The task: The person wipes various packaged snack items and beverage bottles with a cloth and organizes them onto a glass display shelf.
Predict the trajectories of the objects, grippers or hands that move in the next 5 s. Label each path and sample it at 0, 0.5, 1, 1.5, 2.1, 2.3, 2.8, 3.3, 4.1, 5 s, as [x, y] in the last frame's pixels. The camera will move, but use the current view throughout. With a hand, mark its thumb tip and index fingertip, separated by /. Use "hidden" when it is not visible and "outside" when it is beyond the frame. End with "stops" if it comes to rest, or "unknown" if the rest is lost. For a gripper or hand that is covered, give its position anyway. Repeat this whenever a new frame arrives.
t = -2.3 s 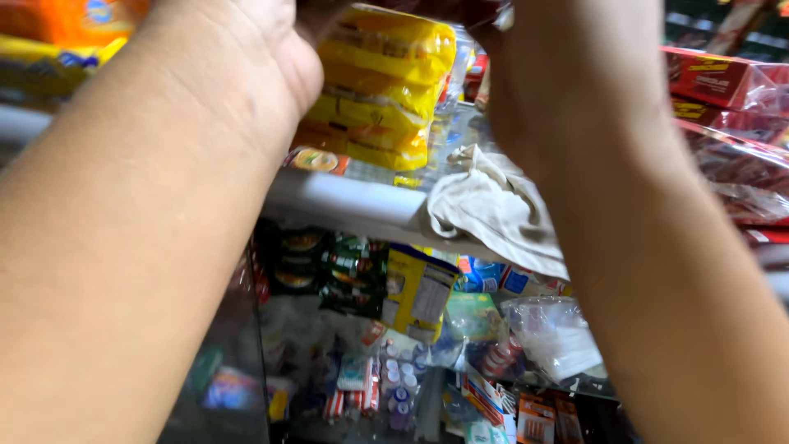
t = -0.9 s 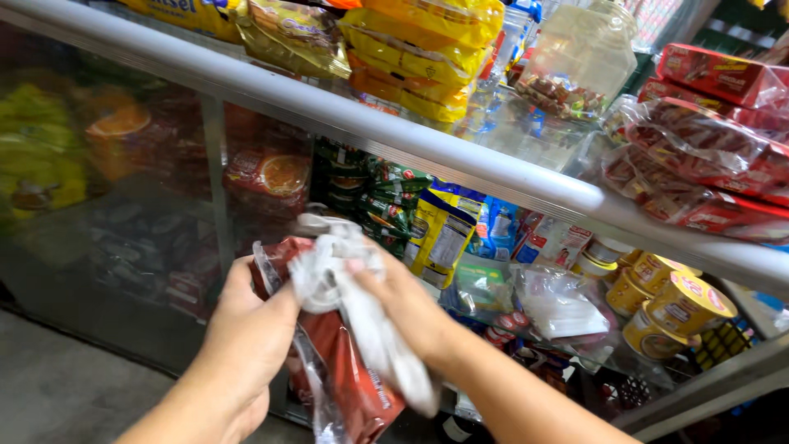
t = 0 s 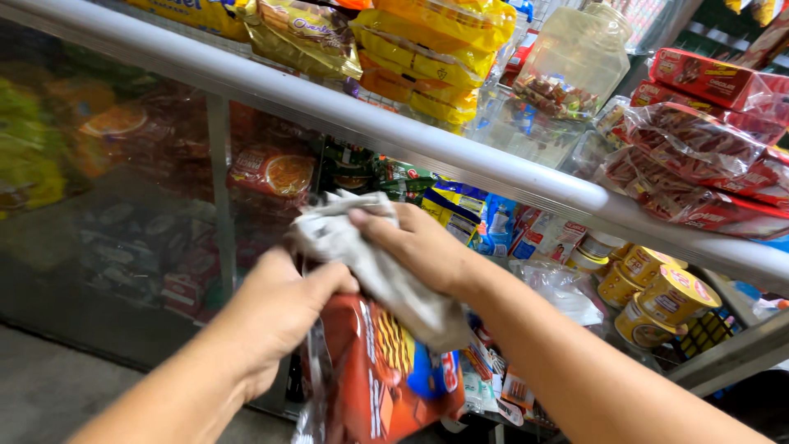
off-white cloth: [376, 265] [436, 294] [429, 306] [494, 294] [437, 295] [363, 303] [436, 321] [573, 283] [765, 275] outside
brown Wafrets choco bar pack: [382, 364] [348, 321] [349, 377] [334, 310] [339, 241] [239, 275] [325, 305] [473, 252] [592, 170] [755, 124]
left hand: [354, 270]/[355, 259] [284, 271]/[290, 251] [391, 309]/[379, 291] [329, 230]/[324, 230] [285, 204]/[309, 225] [299, 197]/[326, 219] [343, 185]/[382, 217] [455, 190]/[470, 210] [582, 116]/[612, 132] [742, 72]/[720, 103]
right hand: [357, 224]/[344, 226] [418, 264]/[403, 287] [391, 259]/[379, 258] [475, 255]/[462, 250] [409, 276]/[406, 237] [377, 284]/[360, 236] [406, 264]/[380, 283] [565, 216]/[537, 243] [748, 174]/[695, 196] outside

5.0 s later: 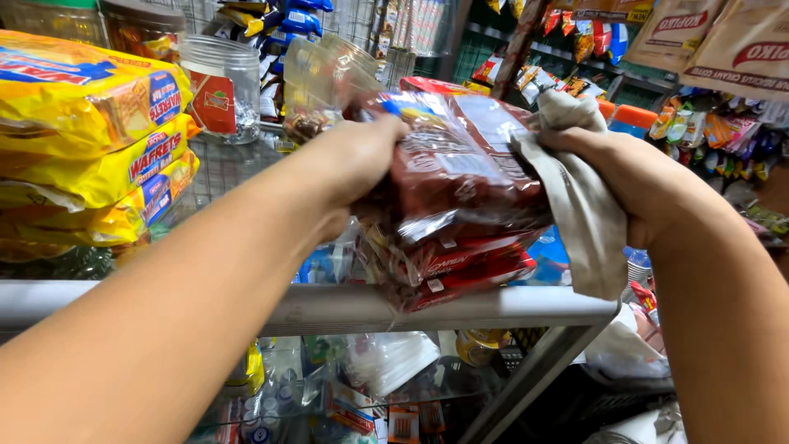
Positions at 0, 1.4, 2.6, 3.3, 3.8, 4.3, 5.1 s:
off-white cloth: [579, 191] [116, 143] outside outside outside outside outside
brown Wafrets choco bar pack: [456, 160] [381, 168] stops
yellow Wafrets cheese bar pack: [80, 92] [8, 100] outside outside outside outside outside
left hand: [405, 119]/[413, 148] outside unknown
right hand: [548, 134]/[533, 147] [90, 49]/[73, 82] outside outside outside outside outside

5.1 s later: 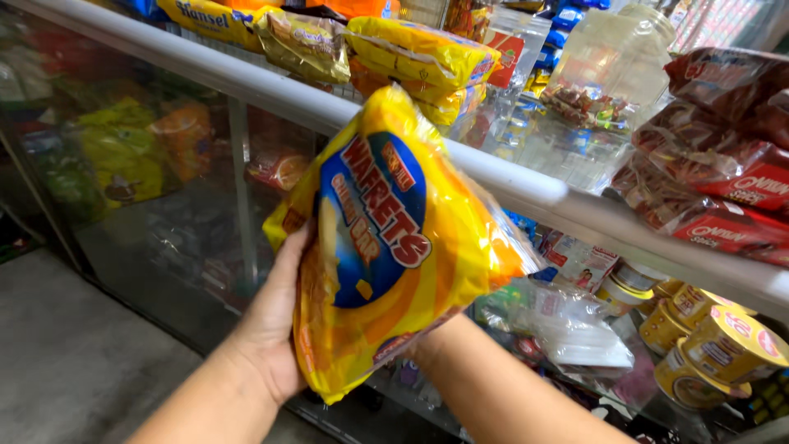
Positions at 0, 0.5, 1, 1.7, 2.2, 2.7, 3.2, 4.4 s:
off-white cloth: [408, 270] [408, 293] [551, 82] [483, 256] [504, 251] [525, 185] [481, 150] [269, 141]
yellow Wafrets cheese bar pack: [388, 234] [332, 212] [335, 195] [469, 119] [531, 140] [534, 128] stops
yellow Wafrets cheese bar pack: [419, 54] [419, 54] [419, 54] [419, 54] [419, 54] [420, 38] [407, 31] [254, 219]
left hand: [313, 219]/[385, 224] [268, 185]/[317, 181] [265, 151]/[328, 154] [380, 34]/[426, 51] [523, 74]/[526, 85] [451, 49]/[439, 69] [398, 26]/[398, 40] [250, 207]/[263, 186]
right hand: [389, 214]/[334, 213] [449, 210]/[430, 224] [568, 37]/[567, 50] [521, 260]/[464, 231] [543, 254]/[489, 219] [540, 161]/[518, 127] [501, 122]/[486, 97] [273, 130]/[262, 128]

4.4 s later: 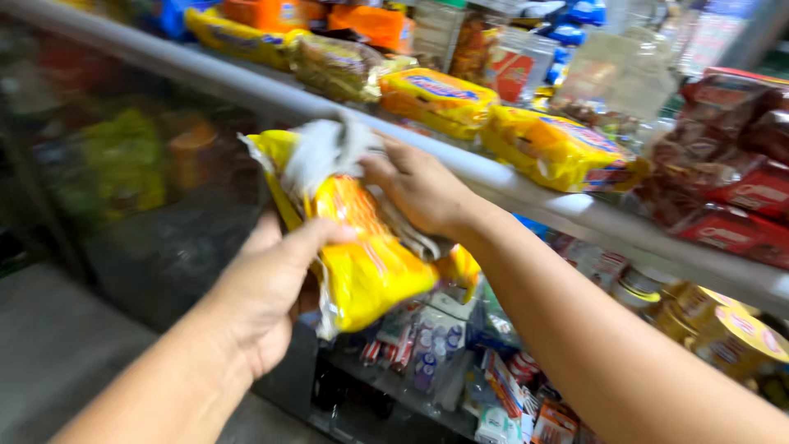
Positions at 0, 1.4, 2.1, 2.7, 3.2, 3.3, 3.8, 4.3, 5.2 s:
off-white cloth: [345, 166] hidden [550, 191] [599, 137] [527, 150] [539, 157] [545, 151] [543, 161] [559, 193]
yellow Wafrets cheese bar pack: [557, 150] [557, 150] [557, 150] [557, 150] [557, 150] [557, 150] [557, 150] [557, 150] [564, 135]
yellow Wafrets cheese bar pack: [351, 241] [388, 227] [503, 90] [538, 94] [564, 99] [585, 102] [566, 103] [546, 93] [606, 106]
left hand: [342, 229]/[340, 208] [301, 194]/[384, 204] [442, 54]/[493, 52] [488, 99]/[472, 96] [485, 109]/[472, 91] [513, 78]/[506, 64] [537, 72]/[510, 73] [529, 68]/[504, 65] [571, 123]/[550, 96]
right hand: [354, 158]/[335, 155] [393, 214]/[346, 223] [570, 128]/[539, 131] [580, 133]/[598, 103] [517, 161]/[534, 146] [522, 155]/[536, 142] [549, 137]/[588, 85] [546, 148]/[590, 109] [575, 161]/[593, 137]

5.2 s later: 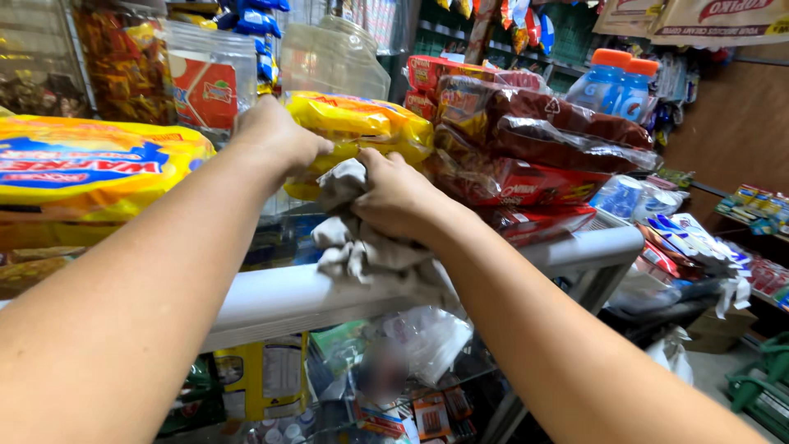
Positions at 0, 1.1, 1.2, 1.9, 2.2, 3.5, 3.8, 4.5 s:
off-white cloth: [364, 241] [270, 178] [288, 196] [174, 217] [185, 226] [267, 426] outside outside
yellow Wafrets cheese bar pack: [333, 170] [385, 167] stops
yellow Wafrets cheese bar pack: [357, 123] [379, 128] stops
yellow Wafrets cheese bar pack: [92, 173] [92, 173] [92, 173] [92, 173] [92, 173] outside outside outside
left hand: [333, 153]/[289, 123] [245, 123]/[188, 50] [281, 116]/[195, 15] [131, 207]/outside [71, 344]/[120, 334] outside outside unknown
right hand: [363, 201]/[364, 164] [250, 94]/[207, 108] [216, 90]/[178, 101] [160, 223]/[177, 179] [184, 228]/[175, 166] outside/[145, 437] outside outside

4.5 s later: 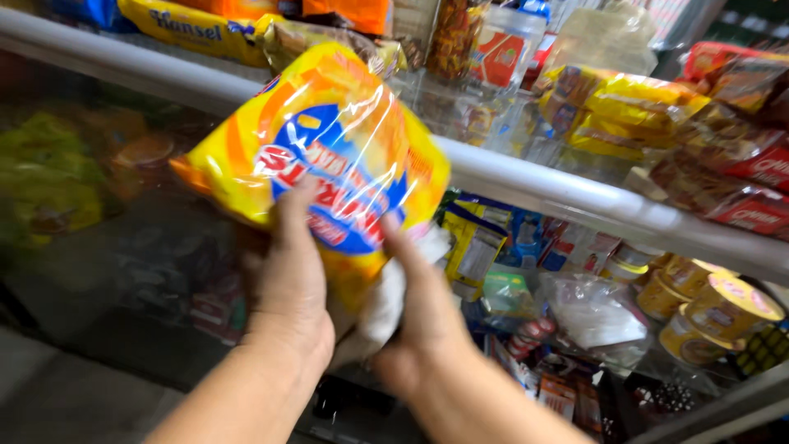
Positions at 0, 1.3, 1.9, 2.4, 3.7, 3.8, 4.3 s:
off-white cloth: [388, 296] [476, 163] [521, 32] [482, 117] [367, 141] [394, 187] [441, 145]
yellow Wafrets cheese bar pack: [327, 166] [235, 172] [357, 122] [347, 129] [234, 142] [235, 120] [301, 85]
left hand: [297, 188]/[273, 170] [164, 169]/[248, 147] [279, 72]/[353, 94] [271, 67]/[339, 90] [138, 89]/[205, 120] [153, 44]/[230, 82] [238, 7]/[286, 32]
right hand: [386, 221]/[335, 225] [524, 61]/[508, 71] outside [472, 131]/[472, 107] [403, 153]/[363, 132] [407, 174]/[372, 158] [408, 155]/[401, 140]

